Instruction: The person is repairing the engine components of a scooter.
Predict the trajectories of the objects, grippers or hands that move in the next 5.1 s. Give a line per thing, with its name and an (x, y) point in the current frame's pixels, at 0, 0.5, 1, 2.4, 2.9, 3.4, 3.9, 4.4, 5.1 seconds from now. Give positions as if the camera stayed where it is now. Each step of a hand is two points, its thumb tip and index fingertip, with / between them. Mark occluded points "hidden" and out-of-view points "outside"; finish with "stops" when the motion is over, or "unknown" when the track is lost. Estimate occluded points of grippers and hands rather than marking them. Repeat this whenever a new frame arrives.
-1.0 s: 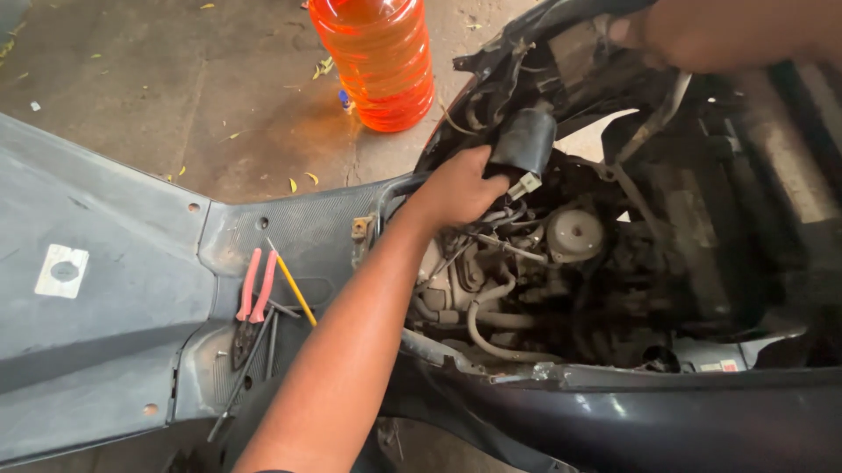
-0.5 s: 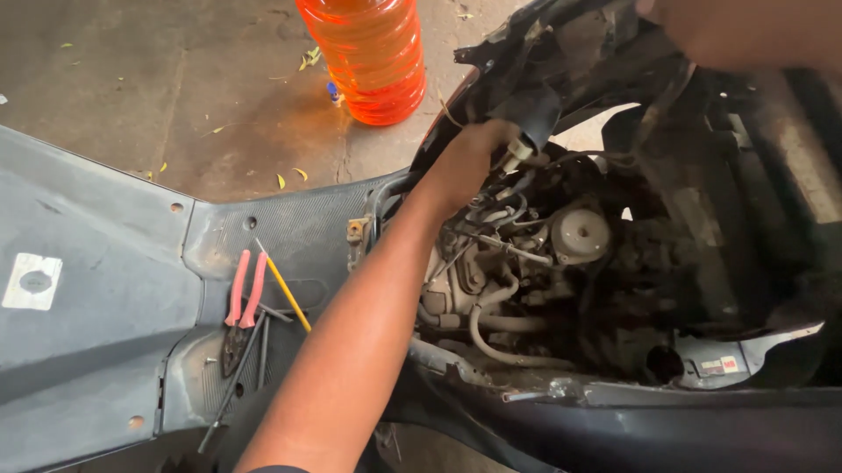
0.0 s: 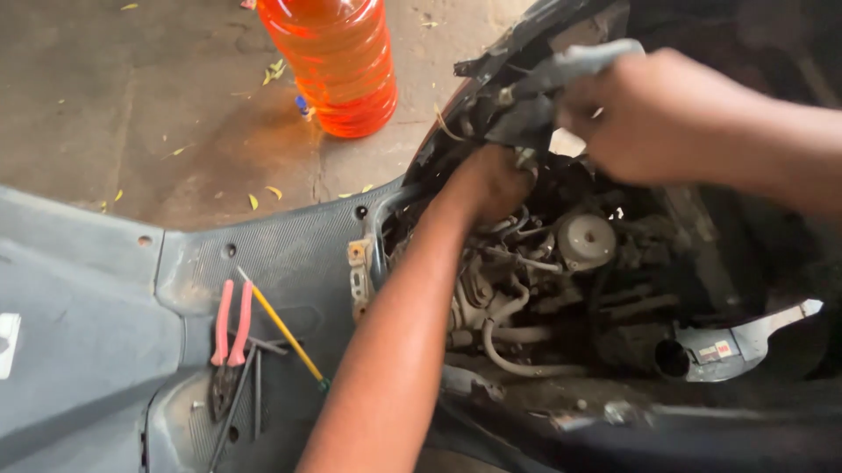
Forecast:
grey wiring harness with black rubber boot: (559, 68) (583, 148) (581, 125) (586, 116) (565, 163) (551, 194) (553, 203) (549, 202) (552, 237)
left hand: (527, 174)/(518, 170) (523, 167)/(520, 171) (522, 175)/(510, 183) (512, 193)/(509, 187) (510, 189)/(510, 180) (515, 165)/(518, 160) (519, 173)/(516, 178) (526, 181)/(521, 162) (578, 345)/(572, 312)
right hand: (575, 130)/(585, 119) (573, 202)/(567, 179) (571, 212)/(576, 192) (590, 192)/(571, 176) (604, 186)/(582, 170) (734, 318)/(680, 300) (737, 312)/(708, 305) (669, 285)/(680, 261) (682, 282)/(636, 248)

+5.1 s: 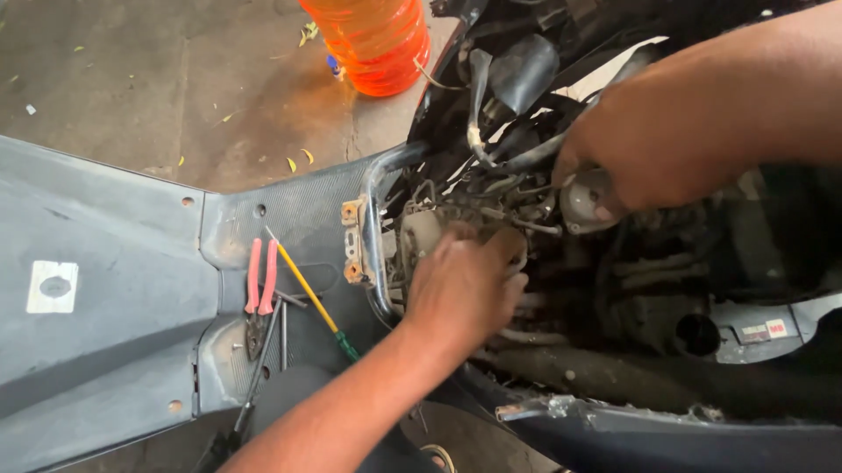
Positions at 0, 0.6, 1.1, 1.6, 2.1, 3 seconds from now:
left hand: (518, 277)/(514, 245) (518, 277)/(520, 267) (520, 278)/(510, 243) (511, 274)/(509, 227) (476, 258)/(488, 236) (473, 268)/(483, 244)
right hand: (607, 213)/(579, 180) (584, 224)/(569, 192) (581, 222)/(574, 184) (565, 255)/(568, 227) (580, 282)/(568, 264) (568, 288)/(576, 287)

